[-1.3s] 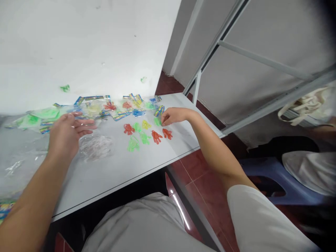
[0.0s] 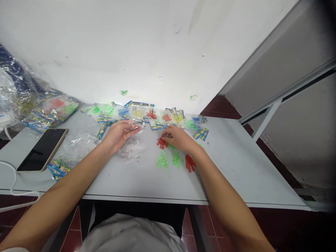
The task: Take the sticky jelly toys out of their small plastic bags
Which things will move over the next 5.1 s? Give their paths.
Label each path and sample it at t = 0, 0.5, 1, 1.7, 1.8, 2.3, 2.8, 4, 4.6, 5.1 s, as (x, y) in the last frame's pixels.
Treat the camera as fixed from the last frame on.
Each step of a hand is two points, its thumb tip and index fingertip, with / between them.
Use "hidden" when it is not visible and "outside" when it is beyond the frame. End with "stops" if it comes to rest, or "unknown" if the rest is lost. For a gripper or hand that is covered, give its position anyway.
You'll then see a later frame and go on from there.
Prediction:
small clear plastic bag: (134, 127) (133, 124) (132, 123) (131, 123) (130, 123) (131, 124) (131, 124) (130, 124) (128, 123) (137, 125)
left hand: (133, 125)/(133, 123) (128, 117)/(131, 118) (132, 119)/(132, 119) (129, 118)/(131, 118) (129, 118)/(130, 118) (127, 116)/(132, 117) (123, 113)/(131, 113) (127, 120)/(129, 119) (126, 117)/(129, 116) (133, 119)/(137, 121)
right hand: (164, 138)/(162, 141) (165, 137)/(163, 141) (163, 138)/(161, 141) (165, 139)/(161, 141) (164, 139)/(161, 141) (164, 138)/(161, 141) (163, 139)/(161, 141) (163, 140)/(161, 142) (163, 138)/(161, 141) (160, 132)/(157, 129)

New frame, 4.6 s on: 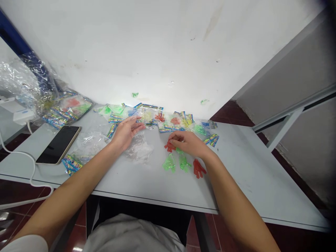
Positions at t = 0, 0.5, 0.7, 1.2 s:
small clear plastic bag: (139, 125) (147, 127) (154, 129) (156, 134)
left hand: (137, 118)/(140, 118) (144, 121)/(147, 123) (150, 125)/(153, 128) (155, 131)/(157, 133)
right hand: (172, 142)/(169, 144) (169, 135)/(166, 132) (160, 134)/(162, 126) (162, 133)/(162, 130)

